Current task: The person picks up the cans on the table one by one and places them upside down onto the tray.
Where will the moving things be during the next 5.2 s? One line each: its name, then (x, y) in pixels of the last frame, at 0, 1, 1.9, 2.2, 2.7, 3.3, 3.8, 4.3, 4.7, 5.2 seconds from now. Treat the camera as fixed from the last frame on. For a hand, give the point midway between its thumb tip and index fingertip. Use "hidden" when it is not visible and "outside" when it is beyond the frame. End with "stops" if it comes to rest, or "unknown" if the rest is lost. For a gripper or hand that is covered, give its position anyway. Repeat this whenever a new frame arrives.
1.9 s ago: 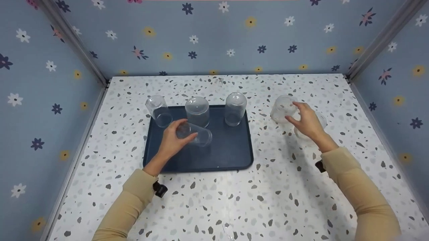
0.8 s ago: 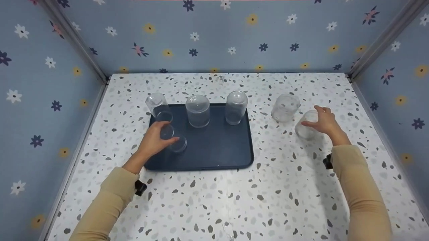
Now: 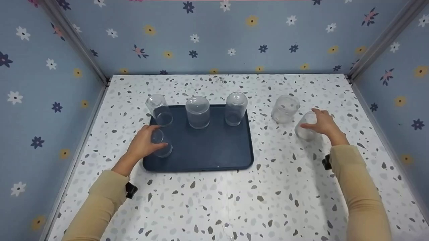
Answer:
wide clear plastic can: (309, 126) (303, 127) (295, 126) (287, 127) (276, 128) (264, 131) (255, 134) (246, 136) (243, 138) (237, 141)
left hand: (158, 132) (156, 133) (158, 123) (161, 119) (171, 113) (187, 114) (199, 118) (207, 122) (213, 127) (218, 133)
right hand: (301, 114) (300, 115) (292, 114) (285, 116) (276, 119) (268, 121) (260, 124) (253, 126) (248, 128) (243, 130)

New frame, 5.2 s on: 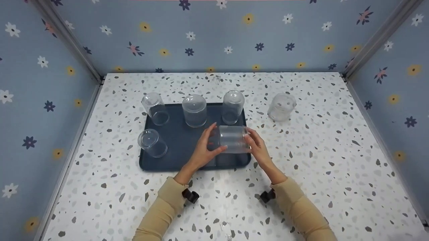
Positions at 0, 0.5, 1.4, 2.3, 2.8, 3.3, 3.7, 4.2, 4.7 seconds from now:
wide clear plastic can: (235, 139) (230, 140) (223, 141) (210, 143) (201, 144) (196, 144) stops
left hand: (215, 132) (215, 133) (215, 133) (205, 132) (200, 134) (197, 135) stops
right hand: (240, 129) (236, 128) (239, 127) (252, 110) (260, 103) (266, 100) (269, 98) (272, 95) (272, 95)

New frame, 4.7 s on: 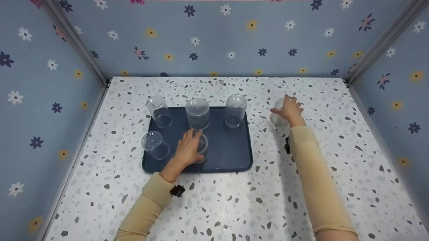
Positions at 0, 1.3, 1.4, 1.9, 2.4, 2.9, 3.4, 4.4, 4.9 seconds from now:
wide clear plastic can: (284, 111) (282, 111) (282, 111) (278, 113) (275, 117) (266, 121) (257, 126) (244, 136) (242, 139)
left hand: (198, 140) (201, 134) (201, 133) (202, 129) (207, 126) (211, 125) (215, 125) (230, 131) (233, 133)
right hand: (275, 99) (276, 100) (276, 100) (275, 101) (274, 106) (269, 110) (263, 114) (253, 125) (252, 126)

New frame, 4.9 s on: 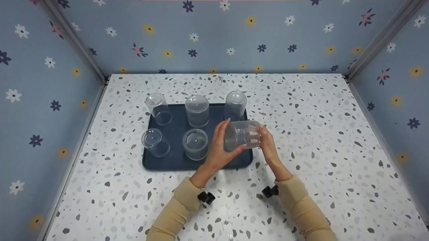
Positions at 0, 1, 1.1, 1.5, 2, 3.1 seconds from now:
wide clear plastic can: (242, 135) (240, 136) (240, 137) (237, 138) (234, 140) hidden

